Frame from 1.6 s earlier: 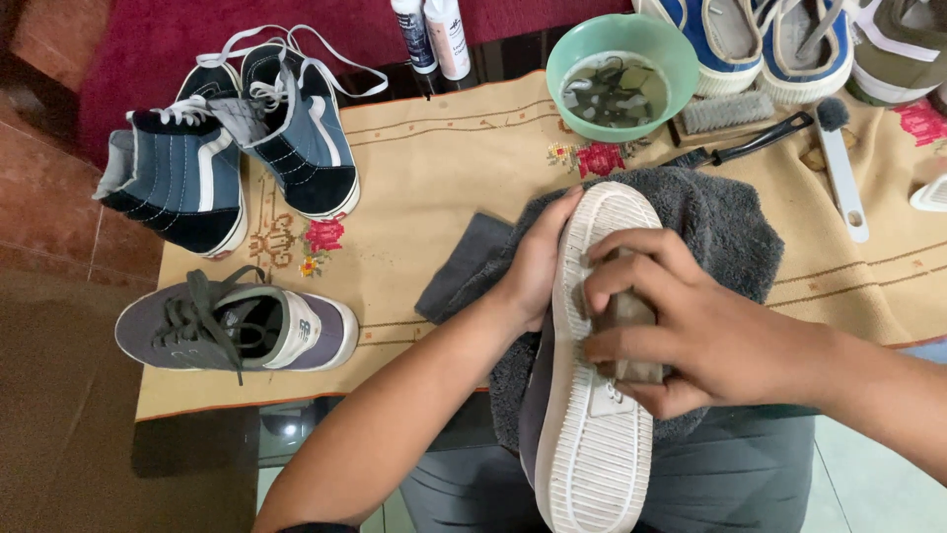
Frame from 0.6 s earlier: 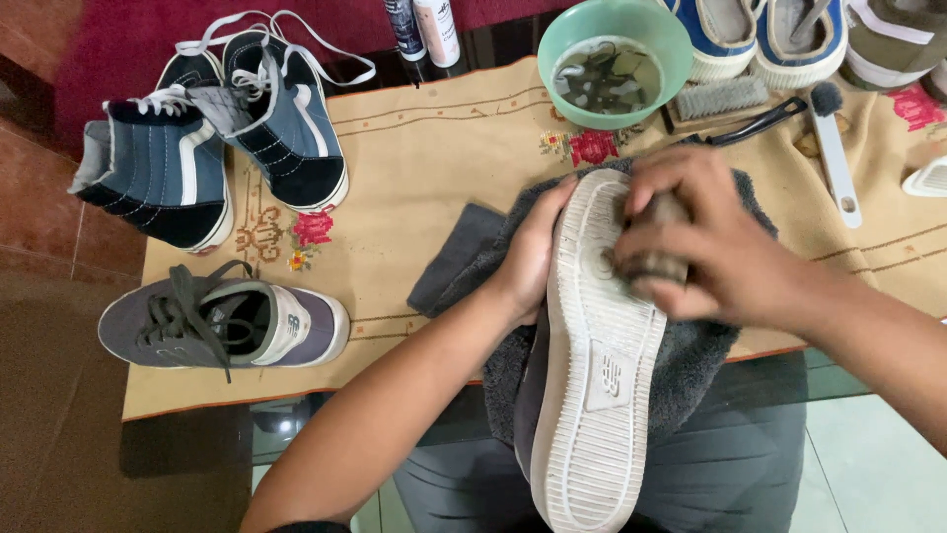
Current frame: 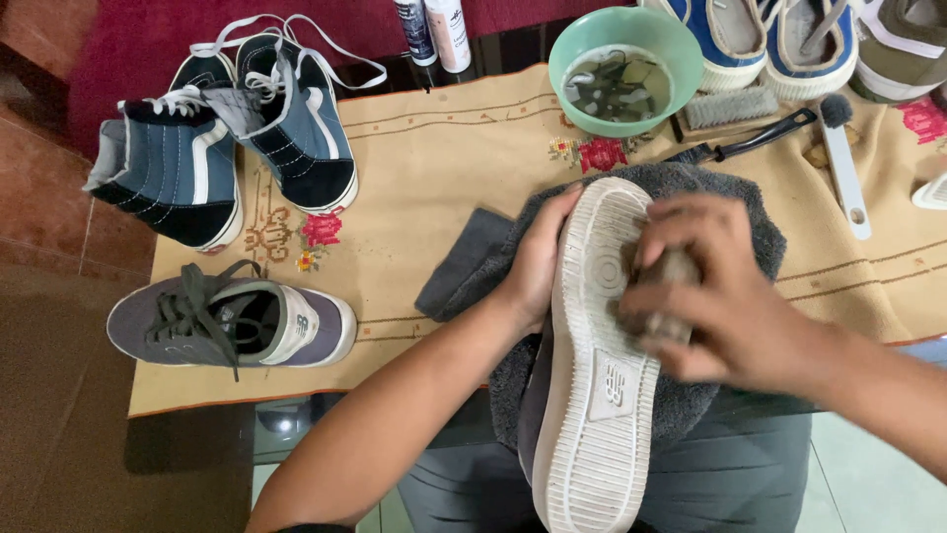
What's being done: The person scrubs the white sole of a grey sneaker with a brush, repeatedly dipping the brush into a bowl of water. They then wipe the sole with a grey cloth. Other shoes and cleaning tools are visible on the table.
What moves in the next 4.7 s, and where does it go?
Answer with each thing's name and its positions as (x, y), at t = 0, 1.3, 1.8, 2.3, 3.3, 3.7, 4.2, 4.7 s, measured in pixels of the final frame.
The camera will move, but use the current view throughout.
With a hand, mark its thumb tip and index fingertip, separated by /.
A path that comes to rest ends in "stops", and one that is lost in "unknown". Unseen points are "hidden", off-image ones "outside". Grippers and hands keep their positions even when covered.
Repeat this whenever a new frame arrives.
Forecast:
wooden scrub brush: (663, 293) (680, 302) (668, 367) (664, 376) (626, 378) (615, 386) (625, 353) (645, 293)
left hand: (581, 184)/(619, 201) (582, 185)/(615, 208) (579, 187)/(610, 203) (575, 184)/(610, 196) (582, 187)/(597, 207) (578, 187)/(610, 199) stops
right hand: (643, 347)/(623, 311) (655, 353)/(637, 318) (658, 410)/(634, 385) (658, 418)/(636, 395) (618, 424)/(595, 397) (613, 430)/(590, 405) (617, 411)/(589, 379) (635, 340)/(610, 300)

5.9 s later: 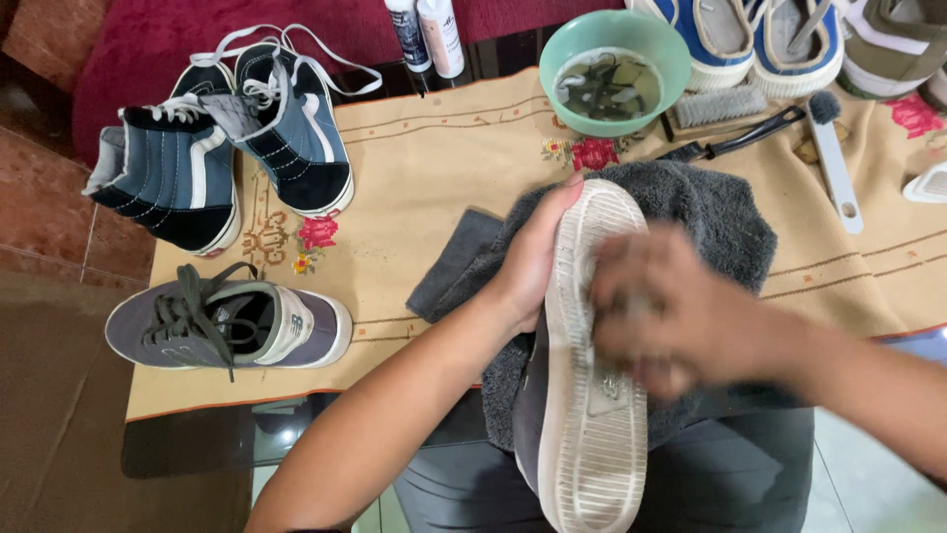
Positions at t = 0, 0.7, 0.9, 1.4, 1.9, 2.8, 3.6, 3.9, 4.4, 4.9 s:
wooden scrub brush: (633, 311) (595, 348) (602, 260) (609, 242) (590, 332) (604, 343) (653, 273) (634, 243) (641, 244) (624, 266)
left hand: (579, 180)/(622, 207) (570, 174)/(606, 195) (577, 181)/(598, 175) (577, 179)/(609, 187) (574, 181)/(607, 195) (576, 182)/(597, 175) (584, 182)/(602, 205) (585, 181)/(584, 210) (585, 180)/(585, 216) (579, 186)/(576, 213)
right hand: (630, 366)/(601, 335) (588, 390)/(566, 360) (589, 320)/(568, 285) (576, 308)/(564, 264) (574, 379)/(560, 344) (589, 394)/(574, 357) (629, 322)/(618, 278) (610, 291)/(596, 252) (621, 293)/(604, 254) (608, 317)/(586, 275)

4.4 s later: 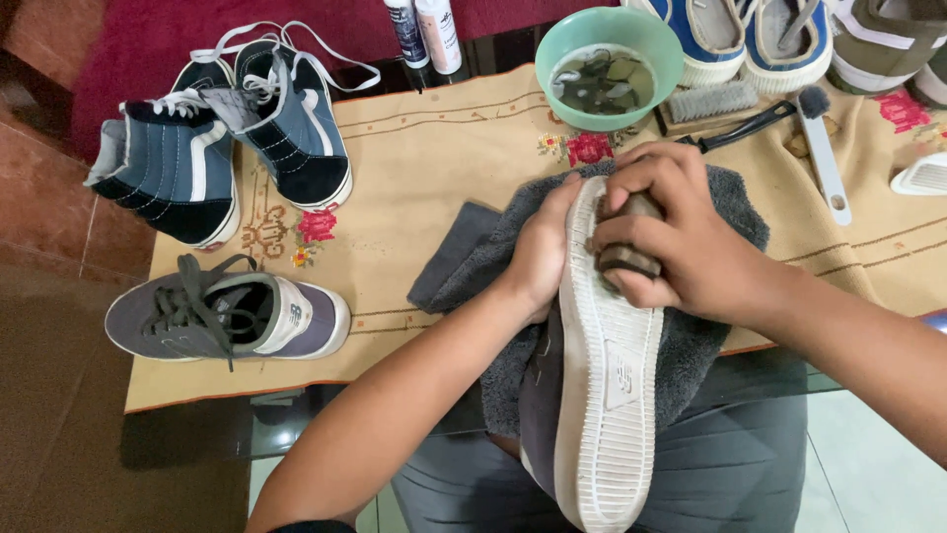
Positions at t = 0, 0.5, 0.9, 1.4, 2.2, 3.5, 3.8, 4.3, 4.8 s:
wooden scrub brush: (633, 234) (616, 255) (627, 314) (646, 281) (617, 216) (597, 265) (611, 203) (611, 253) (657, 243)
left hand: (580, 174)/(580, 209) (575, 181)/(572, 207) (573, 181)/(590, 183) (573, 181)/(590, 198) (577, 183)/(576, 207) (596, 218)/(614, 215) (579, 195)/(599, 203) stops
right hand: (614, 282)/(598, 245) (602, 304)/(580, 265) (610, 364)/(590, 332) (626, 329)/(611, 292) (602, 253)/(587, 220) (586, 297)/(566, 279) (582, 255)/(572, 222) (597, 283)/(583, 259) (636, 269)/(623, 243)

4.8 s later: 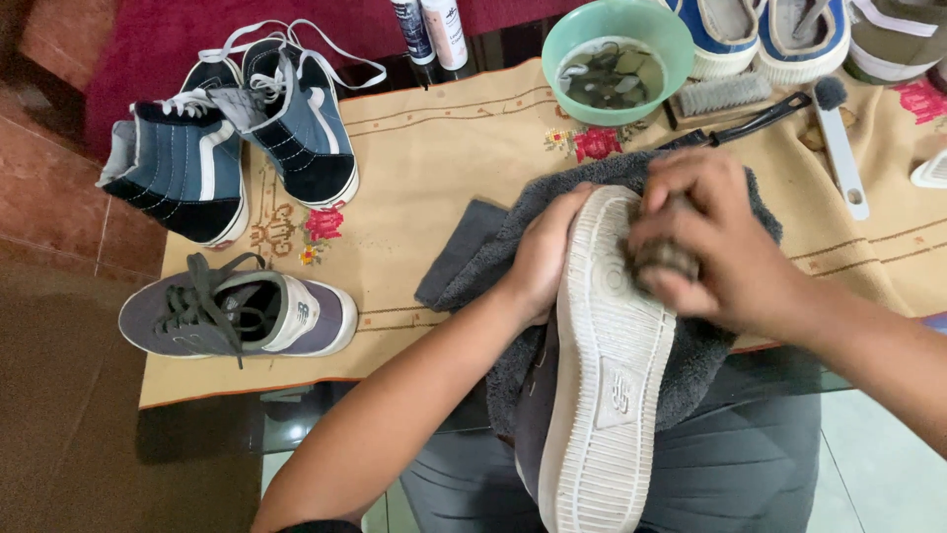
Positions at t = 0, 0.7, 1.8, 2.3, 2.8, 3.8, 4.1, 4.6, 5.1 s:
grey sneaker with white sole: (595, 361) (593, 359) (584, 355) (577, 363) (571, 356) (573, 356) (579, 365) (570, 359) (576, 364)
wooden scrub brush: (664, 241) (791, 187) hidden (828, 235) stops
grey fluffy cloth: (675, 255) (675, 255) (690, 262) (568, 222) (613, 315) (582, 290) (605, 293) (652, 359) (658, 273)
left hand: (589, 189)/(608, 201) (584, 182)/(656, 201) (554, 159)/(582, 182) (556, 161)/(586, 182) (549, 163)/(580, 170) (555, 152)/(608, 169) (551, 165)/(576, 197) (558, 168)/(580, 181) (572, 170)/(607, 199)
right hand: (644, 268)/(631, 241) (768, 184)/(774, 164) (779, 138)/(765, 140) (577, 217)/(575, 220) (571, 414)/(595, 410) (584, 232)/(581, 197) (562, 281)/(574, 256) (631, 496)/(660, 466) (683, 175)/(683, 155)

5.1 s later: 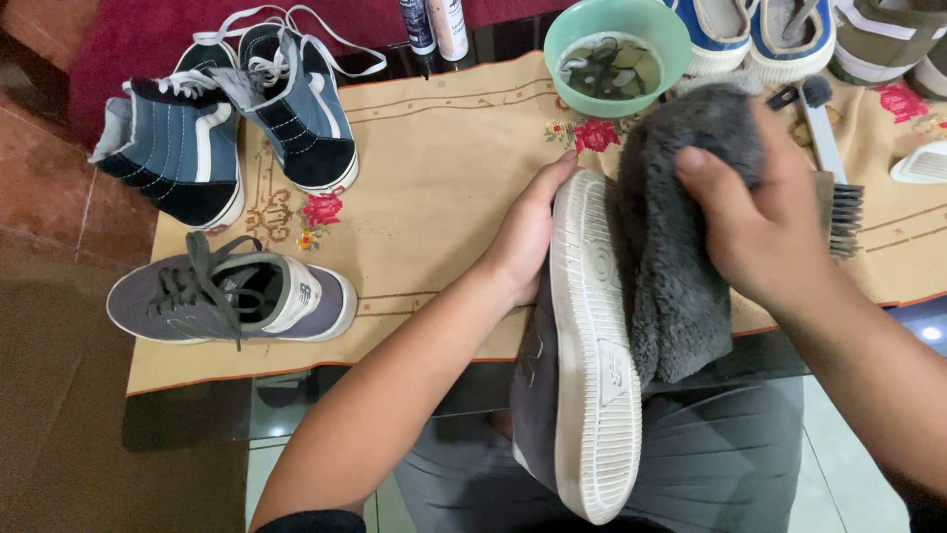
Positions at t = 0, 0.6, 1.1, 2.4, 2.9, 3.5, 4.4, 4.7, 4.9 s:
grey sneaker with white sole: (577, 346) (590, 357) (590, 358) (592, 362) (593, 357) (589, 361) (595, 320) (577, 311) (581, 312)
grey fluffy cloth: (684, 230) (635, 283) (690, 314) (635, 277) (681, 298) (638, 305) (701, 316) (661, 297) (677, 304)
left hand: (577, 155)/(611, 185) (568, 163)/(571, 202) (564, 166)/(591, 187) (565, 173)/(574, 193) (569, 175)/(583, 190) (564, 177)/(572, 174) (535, 138)/(554, 157) (523, 142)/(540, 150) (525, 144)/(541, 155)
right hand: (687, 160)/(686, 141) (567, 290)/(590, 278) (652, 283)/(659, 279) (573, 321)/(594, 307) (637, 354)/(649, 332) (584, 409)/(604, 379) (720, 388)/(698, 379) (644, 409)/(669, 391) (669, 416)/(703, 401)

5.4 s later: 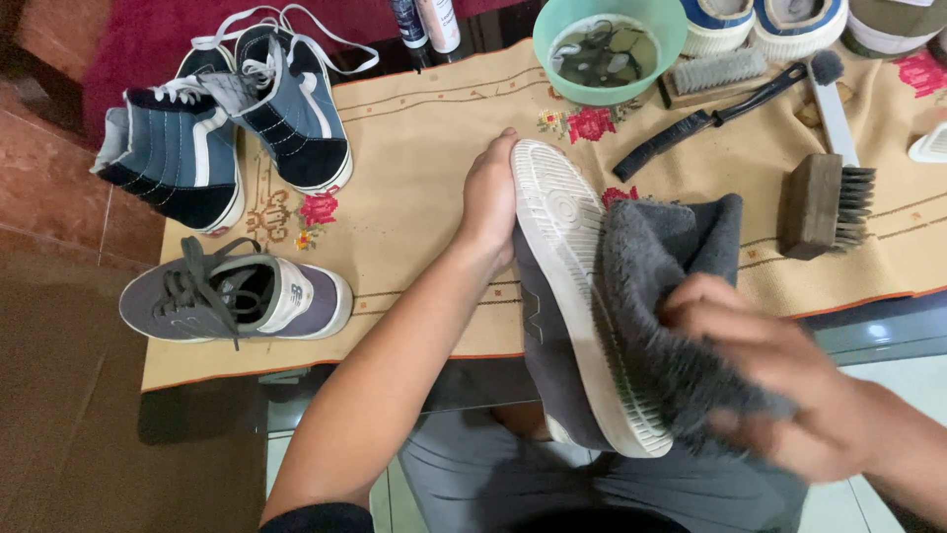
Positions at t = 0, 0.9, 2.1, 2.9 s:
grey sneaker with white sole: (577, 303) (603, 302) (595, 304) (565, 317)
grey fluffy cloth: (678, 318) (805, 211) (645, 183) (636, 246)
left hand: (511, 132)/(532, 139) (568, 147)/(604, 140) (556, 143)/(606, 111) (537, 130)/(596, 128)
right hand: (704, 421)/(708, 400) (910, 138)/(897, 73) (646, 94)/(651, 88) (584, 156)/(623, 129)

